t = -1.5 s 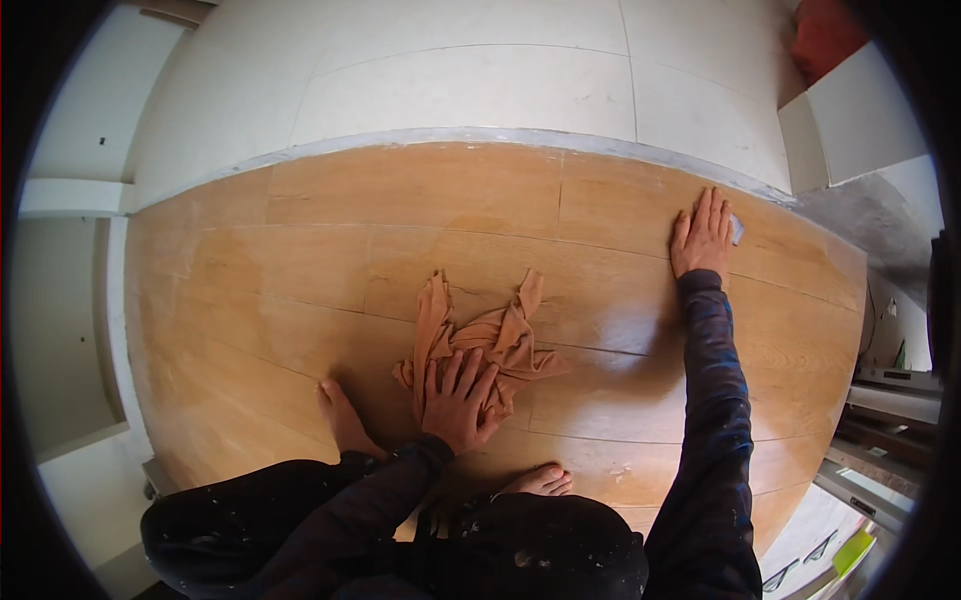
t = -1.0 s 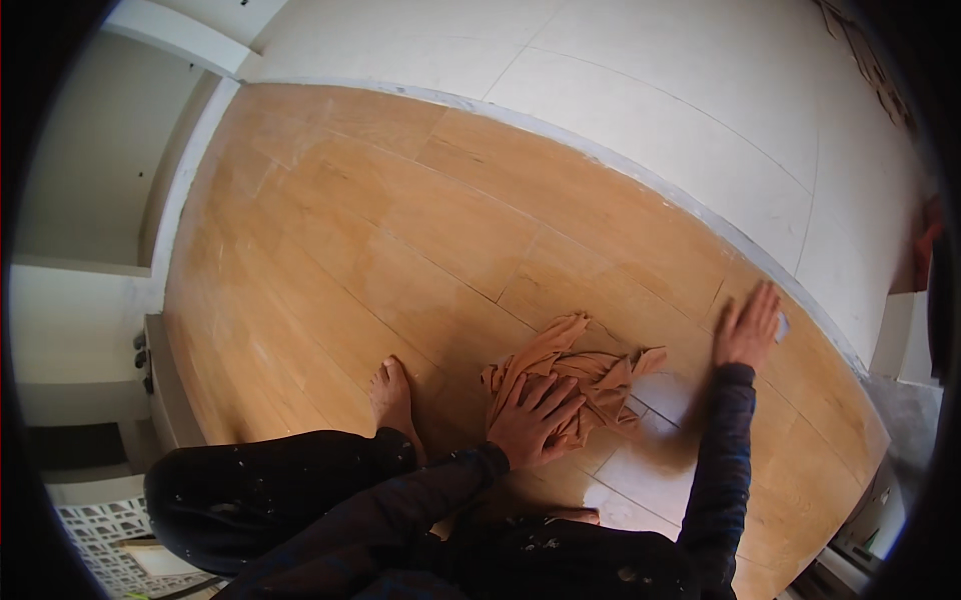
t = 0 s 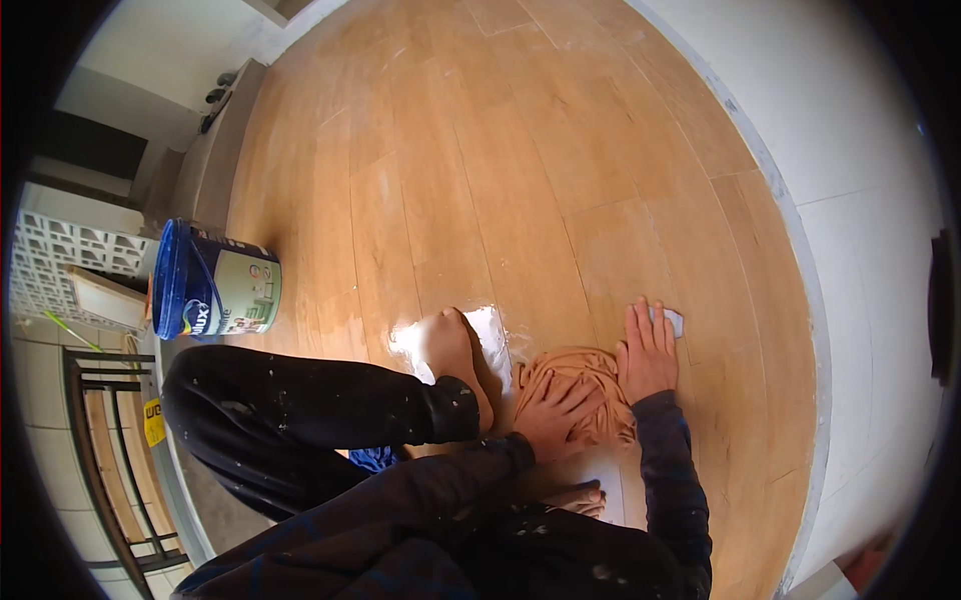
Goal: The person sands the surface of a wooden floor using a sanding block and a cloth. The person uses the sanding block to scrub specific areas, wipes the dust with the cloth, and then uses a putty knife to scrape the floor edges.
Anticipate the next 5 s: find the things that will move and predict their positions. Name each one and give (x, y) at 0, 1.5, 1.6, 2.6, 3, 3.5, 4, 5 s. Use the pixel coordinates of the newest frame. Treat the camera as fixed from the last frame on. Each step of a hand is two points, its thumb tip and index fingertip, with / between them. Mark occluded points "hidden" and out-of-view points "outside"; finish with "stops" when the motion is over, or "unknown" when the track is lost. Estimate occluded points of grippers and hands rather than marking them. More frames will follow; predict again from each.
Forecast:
orange-tan wiping cloth: (574, 393) (499, 436) (500, 443) (409, 293) (442, 326) (530, 220) (533, 311) (374, 161)
folded sandpaper pad: (671, 322) (437, 311) (426, 343) (665, 262) (669, 251) (644, 406) (716, 423) (501, 181)
left hand: (584, 437)/(602, 394) (541, 464)/(554, 440) (543, 466)/(555, 442) (441, 280)/(409, 255) (491, 374)/(474, 330) (613, 246)/(601, 199) (520, 350)/(542, 309) (388, 169)/(374, 148)
right hand: (639, 341)/(655, 305) (433, 338)/(421, 301) (430, 366)/(415, 332) (582, 283)/(606, 247) (607, 276)/(627, 239) (585, 416)/(612, 385) (673, 410)/(707, 392) (470, 217)/(472, 181)

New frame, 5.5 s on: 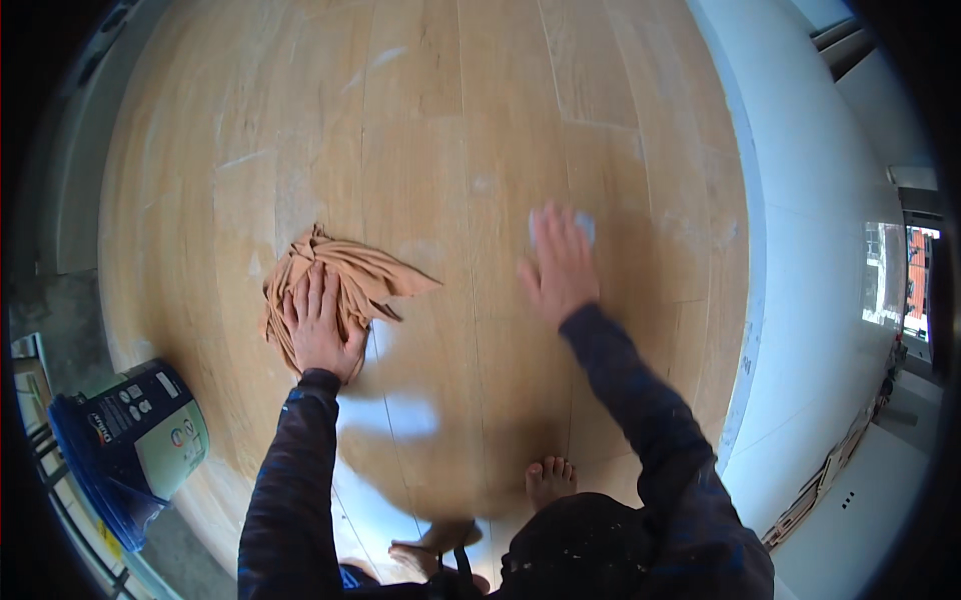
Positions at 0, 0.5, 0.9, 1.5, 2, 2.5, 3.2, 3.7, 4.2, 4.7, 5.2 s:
orange-tan wiping cloth: (333, 285) (337, 285) (330, 292) (342, 284) (340, 295) (330, 301) (297, 312) (290, 316) (305, 305) (309, 297) (294, 305)
folded sandpaper pad: (578, 228) (592, 142) (571, 153) (558, 104) (493, 109) (490, 218) (397, 70) (338, 170) (428, 2) (425, 11) (491, 68)
left hand: (351, 320)/(328, 268) (355, 325)/(334, 274) (355, 326)/(333, 276) (360, 328)/(338, 275) (369, 325)/(346, 276) (361, 328)/(337, 279) (333, 312)/(289, 296) (331, 318)/(285, 302) (339, 315)/(294, 297) (337, 312)/(291, 292) (322, 317)/(280, 296)
right hand: (515, 273)/(531, 223) (540, 188)/(558, 145) (525, 189)/(538, 145) (501, 154)/(510, 113) (446, 166)/(455, 118) (449, 244)/(450, 191) (361, 110)/(366, 68) (318, 221)/(302, 181) (373, 53)/(381, 21) (369, 68)/(375, 33) (436, 124)/(445, 84)

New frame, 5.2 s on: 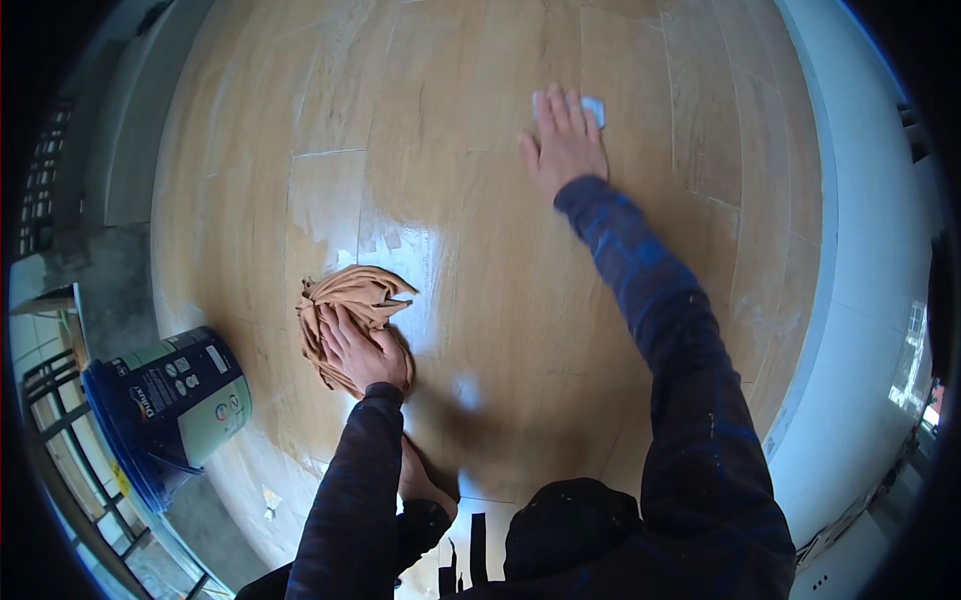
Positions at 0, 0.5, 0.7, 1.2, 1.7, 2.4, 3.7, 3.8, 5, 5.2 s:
orange-tan wiping cloth: (348, 315) (338, 322) (347, 315) (336, 321) (339, 314) (350, 319) (644, 114) (686, 139) (751, 243) (699, 385)
folded sandpaper pad: (589, 111) (570, 282) (636, 193) (571, 298) (598, 249) (695, 266) (681, 401) (684, 403) (710, 449) (708, 490)
left hand: (375, 331)/(335, 304) (354, 334)/(317, 312) (361, 327)/(324, 302) (354, 325)/(319, 302) (358, 324)/(323, 301) (398, 339)/(365, 305) (713, 152)/(697, 101) (740, 181)/(736, 134) (753, 310)/(772, 273) (670, 463)/(701, 439)
right hand: (520, 163)/(536, 119) (521, 308)/(531, 254) (558, 265)/(571, 210) (517, 311)/(540, 258) (532, 288)/(560, 239) (628, 299)/(660, 263) (665, 412)/(680, 390) (666, 413)/(679, 392) (701, 455)/(712, 444) (707, 493)/(718, 484)

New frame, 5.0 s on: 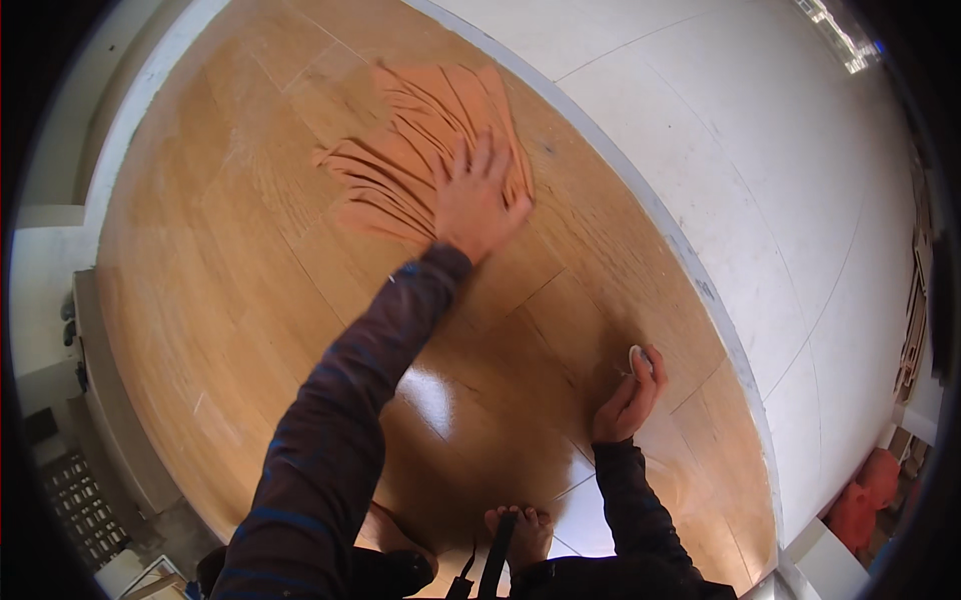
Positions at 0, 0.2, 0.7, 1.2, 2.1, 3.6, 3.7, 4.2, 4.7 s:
orange-tan wiping cloth: (435, 157) (556, 313) (549, 346) (572, 319) (629, 373) (730, 504) (700, 551) (610, 571) (624, 583)
folded sandpaper pad: (637, 361) (681, 404) (697, 534) (666, 443) (718, 495) (617, 392) (603, 388) (640, 391) (638, 396)
left hand: (522, 194)/(501, 142) (609, 408)/(621, 357) (552, 377)/(570, 332) (592, 377)/(600, 328) (645, 422)/(669, 386) (620, 390)/(616, 385) (606, 385)/(602, 381) (646, 386)/(643, 378) (645, 402)/(645, 385)
right hand: (632, 377)/(633, 354) (681, 410)/(691, 386) (704, 533)/(719, 518) (629, 436)/(656, 410) (697, 468)/(727, 460) (734, 507)/(750, 509) (696, 549)/(709, 552) (604, 537)/(636, 530) (653, 596)/outside

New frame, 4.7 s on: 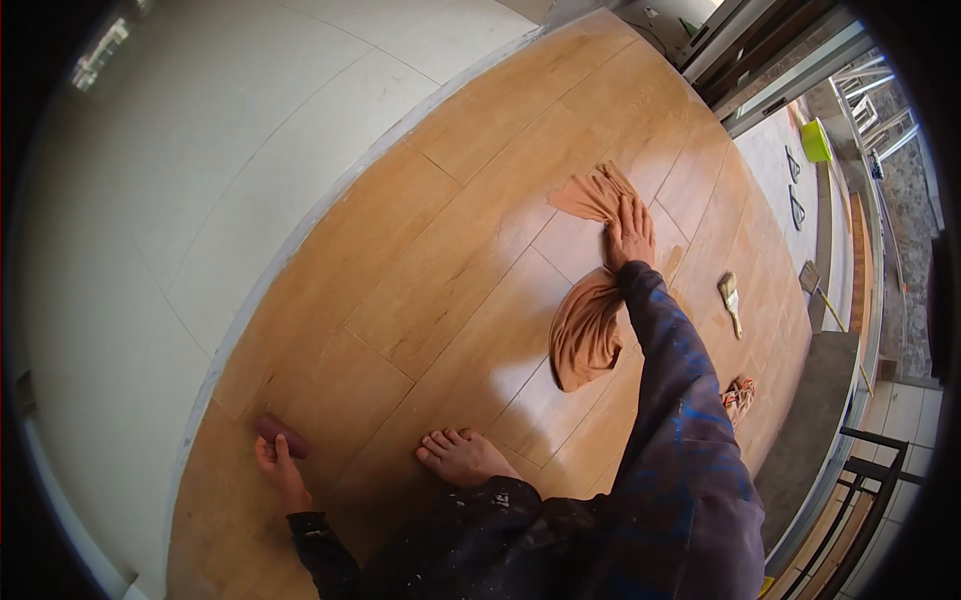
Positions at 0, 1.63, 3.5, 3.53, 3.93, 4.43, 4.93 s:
orange-tan wiping cloth: (598, 285) (423, 536) (645, 476) (650, 475) (750, 435) (679, 376) (744, 378)
folded sandpaper pad: (282, 436) outside (738, 416) (729, 415) (769, 322) (778, 278) (791, 281)
blue cloth: (689, 427) (689, 427) (752, 357) (748, 354) (767, 283) (772, 241) (785, 259)
beige garment with orange and black trim: (737, 397) (737, 397) (704, 442) (701, 441) (753, 354) (763, 302) (776, 307)
left hand: (283, 431)/(278, 424) outside (732, 403)/(748, 398) (717, 415)/(733, 407) (760, 324)/(771, 316) (771, 281)/(777, 266) (786, 282)/(790, 273)
right hand: (625, 228)/(639, 202) (431, 543)/(410, 566) (655, 460)/(666, 477) (659, 460)/(669, 477) (753, 424)/(757, 441) (694, 372)/(707, 374) (745, 355)/(759, 363)

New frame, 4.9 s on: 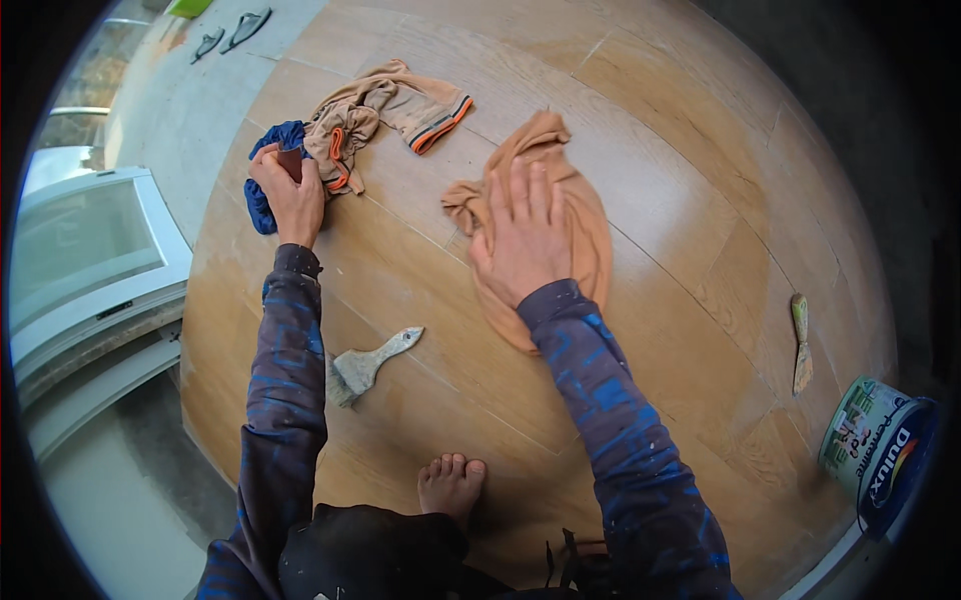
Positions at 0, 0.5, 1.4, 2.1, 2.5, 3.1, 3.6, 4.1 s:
orange-tan wiping cloth: (533, 232) (638, 419) (327, 264) (408, 119) stops
folded sandpaper pad: (290, 165) (547, 341) hidden (506, 330) stops
blue cloth: (270, 172) (287, 178) (292, 177) (347, 57) stops
beige garment with orange and black trim: (375, 117) (476, 42) stops
white paintbrush: (368, 366) (368, 366) (342, 392) (262, 389) (271, 394) stops
putty knife with green handle: (800, 343) (800, 343) (800, 343) (800, 343) (818, 316) (410, 360) (255, 296) (210, 205)
left hand: (303, 157)/(284, 151) (532, 356)/(536, 322) (371, 408)/(353, 385) (283, 399)/(268, 381) (297, 369)/(280, 352) (436, 338)/(481, 349) (292, 257)/(321, 261) (281, 314)/(276, 301)
right hand: (481, 233)/(499, 169) (637, 433)/(654, 388) (306, 257)/(287, 228) (791, 270)/(819, 252) (822, 323)/(839, 318) (503, 342)/(486, 328) (326, 337)/(320, 295) (244, 189)/(250, 171)

